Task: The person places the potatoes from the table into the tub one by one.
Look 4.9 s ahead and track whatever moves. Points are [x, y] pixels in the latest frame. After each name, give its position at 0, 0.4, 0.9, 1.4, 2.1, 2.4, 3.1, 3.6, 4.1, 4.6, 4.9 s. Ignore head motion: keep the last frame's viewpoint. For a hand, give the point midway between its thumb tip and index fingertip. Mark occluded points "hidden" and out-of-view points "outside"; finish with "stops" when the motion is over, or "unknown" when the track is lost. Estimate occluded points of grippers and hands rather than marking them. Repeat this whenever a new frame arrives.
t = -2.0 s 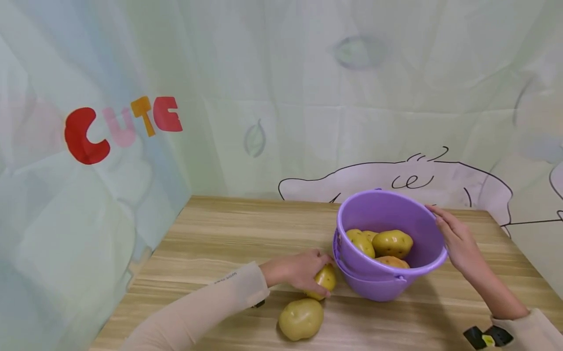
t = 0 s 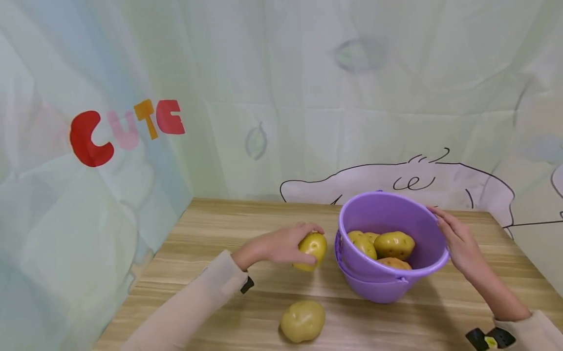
glossy yellow potato: [311, 252] [312, 240] [312, 231] [319, 226] [341, 220] [352, 220] [373, 220] [378, 226] [383, 230] [374, 226] [374, 226]
left hand: [309, 245] [310, 233] [311, 224] [319, 219] [340, 213] [351, 215] [372, 217] [376, 223] [379, 226] [375, 219] [372, 217]

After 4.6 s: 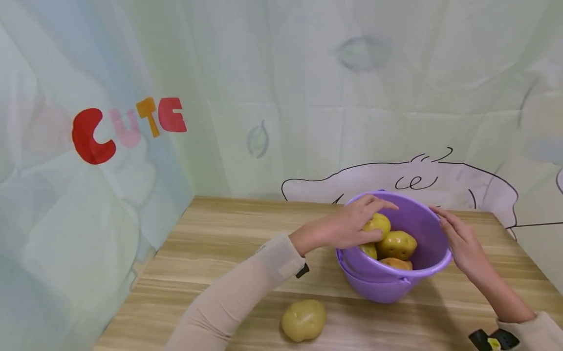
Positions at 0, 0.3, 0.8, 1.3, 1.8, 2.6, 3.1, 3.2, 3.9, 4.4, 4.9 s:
pale yellow potato: [304, 320] [304, 320] [304, 320] [304, 320] [304, 320] [304, 320] [304, 320] [304, 320] [306, 319] [305, 317] [308, 302]
left hand: [376, 219] [373, 217] [354, 212] [338, 211] [324, 218] [313, 252] [316, 288] [317, 295] [313, 321] [310, 320] [314, 304]

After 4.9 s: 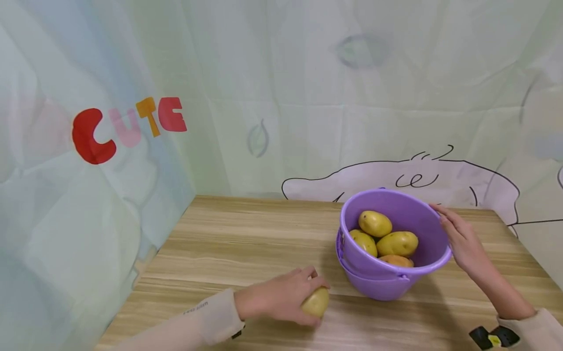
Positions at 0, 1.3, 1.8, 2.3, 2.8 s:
pale yellow potato: [309, 300] [309, 254] [326, 237] [353, 223] [372, 221]
left hand: [314, 302] [314, 255] [330, 237] [356, 220] [373, 218]

